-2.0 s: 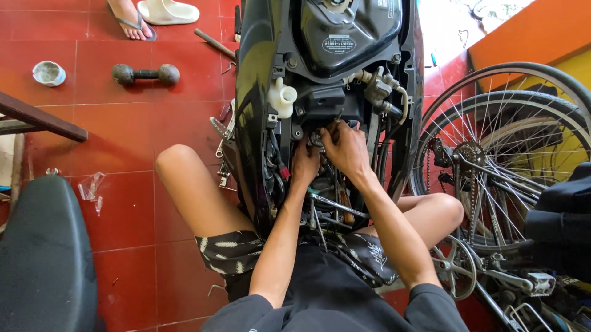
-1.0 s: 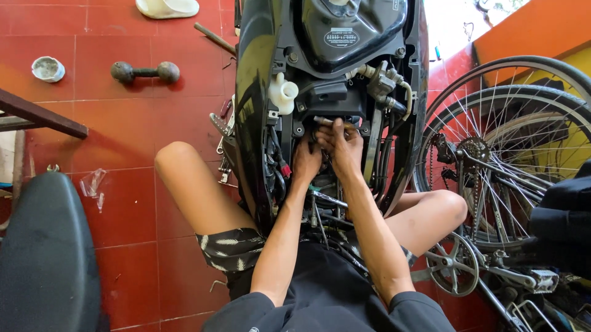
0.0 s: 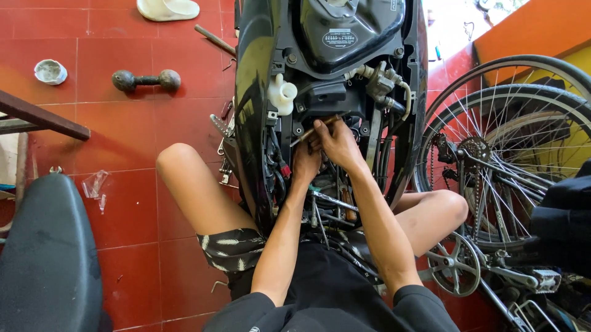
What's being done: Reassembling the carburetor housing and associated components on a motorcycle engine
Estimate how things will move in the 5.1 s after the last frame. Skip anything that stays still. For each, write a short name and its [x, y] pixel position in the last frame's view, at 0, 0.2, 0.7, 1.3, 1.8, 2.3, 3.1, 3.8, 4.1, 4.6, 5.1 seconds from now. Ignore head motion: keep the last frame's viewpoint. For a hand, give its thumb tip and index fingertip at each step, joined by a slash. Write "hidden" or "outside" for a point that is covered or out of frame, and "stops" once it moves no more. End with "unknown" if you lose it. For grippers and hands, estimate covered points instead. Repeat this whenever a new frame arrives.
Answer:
brass-colored T-handle socket wrench: [314, 131] [318, 127] [318, 132] [323, 125] [336, 119] [329, 124] [317, 119] [321, 130] [329, 123] [328, 137] [333, 131]
left hand: [312, 143]/[316, 146] [313, 142]/[314, 141] [316, 141]/[316, 135] [312, 141]/[306, 131] [313, 141]/[306, 130] [312, 141]/[306, 130] [311, 144]/[305, 128] [311, 145]/[306, 134] [314, 145]/[308, 131] stops
right hand: [315, 124]/[315, 129] [318, 122]/[321, 128] [313, 132]/[321, 133] [325, 132]/[327, 123] [329, 128]/[335, 127] [325, 129]/[329, 123] [322, 127]/[322, 120] [321, 135]/[317, 133] [325, 130]/[334, 128] [332, 127]/[334, 131] [339, 122]/[337, 129]

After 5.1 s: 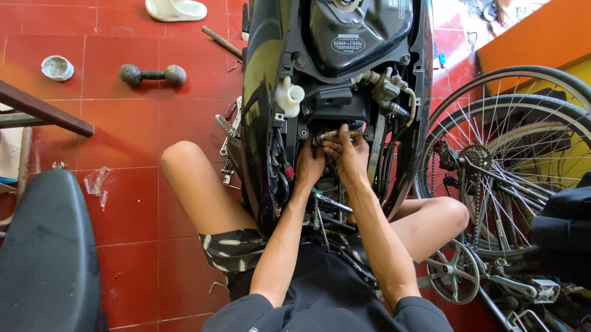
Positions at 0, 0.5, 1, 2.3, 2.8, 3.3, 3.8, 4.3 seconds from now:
brass-colored T-handle socket wrench: [338, 135] [337, 134] [332, 133] [334, 131] [340, 127] [343, 146] [356, 155] [362, 158]
right hand: [344, 126]/[342, 133] [342, 125]/[340, 133] [338, 124]/[337, 132] [329, 138]/[333, 134] [330, 132]/[335, 138] [347, 144]/[347, 147] [362, 156]/[362, 157] [364, 157]/[366, 160]

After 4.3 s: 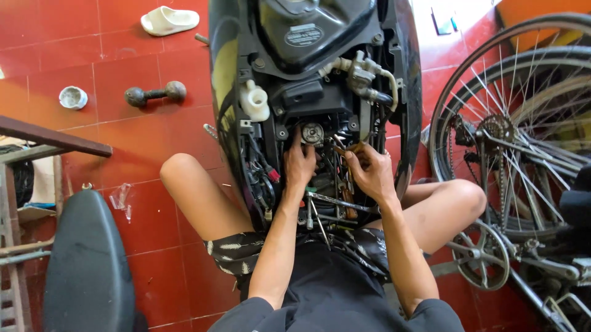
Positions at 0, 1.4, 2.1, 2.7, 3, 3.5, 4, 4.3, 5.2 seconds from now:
brass-colored T-handle socket wrench: [344, 153] [355, 153] [359, 151] [357, 151] [357, 150] [353, 150] stops
left hand: [308, 146]/[301, 127] [308, 144]/[299, 127] [303, 145]/[299, 127] [302, 142]/[303, 123] [307, 135]/[306, 142] [311, 150]/[299, 134] [306, 148]/[301, 129] stops

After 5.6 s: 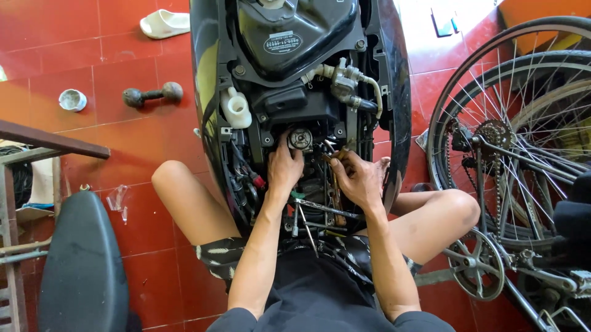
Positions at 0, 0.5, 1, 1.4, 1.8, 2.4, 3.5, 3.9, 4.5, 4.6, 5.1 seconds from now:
brass-colored T-handle socket wrench: [336, 157] [337, 157] [337, 158] [335, 158] [338, 159] [335, 158] [335, 157] [337, 158] [332, 159] [332, 161] [323, 152]
left hand: [295, 152]/[291, 135] [298, 150]/[289, 133] [299, 150]/[290, 135] [297, 151]/[292, 135] [297, 152]/[295, 134] [299, 142]/[296, 133] [296, 155]/[291, 134] [294, 155]/[291, 133] [299, 158]/[293, 134] [300, 158]/[293, 134] [306, 158]/[309, 143]
right hand: [334, 161]/[338, 164] [334, 161]/[337, 164] [334, 161]/[337, 164] [335, 161]/[338, 165] [333, 162]/[337, 166] [333, 162]/[338, 166] [334, 161]/[337, 165] [334, 162]/[338, 165] [335, 161]/[338, 165] [333, 161]/[338, 163] [320, 156]/[323, 148]

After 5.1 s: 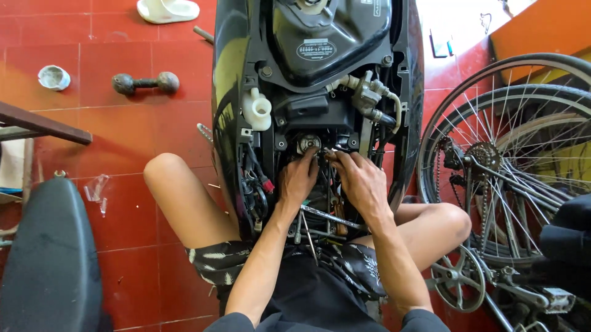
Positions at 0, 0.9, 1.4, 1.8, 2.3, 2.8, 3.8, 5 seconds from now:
brass-colored T-handle socket wrench: [336, 159] [326, 153] [327, 152] [326, 152] [321, 148] [324, 151] [315, 152] [318, 158]
left hand: [312, 162]/[317, 147] [311, 159]/[316, 148] [313, 159]/[315, 147] [314, 161]/[316, 150] [322, 158]/[322, 159] [320, 158]/[316, 154] stops
right hand: [333, 163]/[336, 154] [328, 158]/[319, 152] [329, 157]/[321, 151] [327, 158]/[318, 151] [332, 165]/[327, 153] [323, 165]/[331, 151] [317, 156]/[319, 151] [314, 160]/[318, 151]

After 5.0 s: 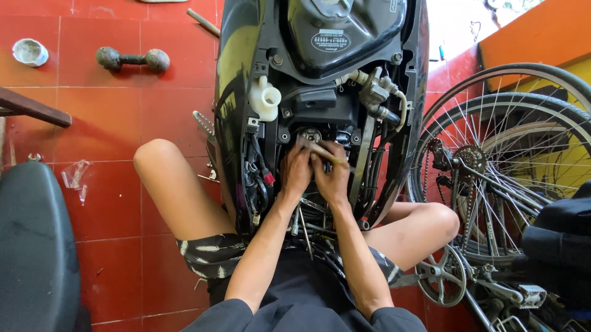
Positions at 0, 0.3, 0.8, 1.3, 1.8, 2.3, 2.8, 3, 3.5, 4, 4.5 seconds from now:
brass-colored T-handle socket wrench: [320, 150] [327, 158] [340, 157] [335, 154] [337, 148] [334, 150] [334, 152] [334, 148] [327, 147] [333, 150] [333, 155]
right hand: [315, 152]/[320, 143] [315, 149]/[321, 144] [328, 152]/[335, 149] [323, 146]/[333, 151] [322, 145]/[334, 152] [322, 145]/[333, 153] [323, 149]/[328, 146] [323, 148]/[334, 143] [326, 149]/[327, 144] [327, 149]/[331, 146] [323, 150]/[333, 146]

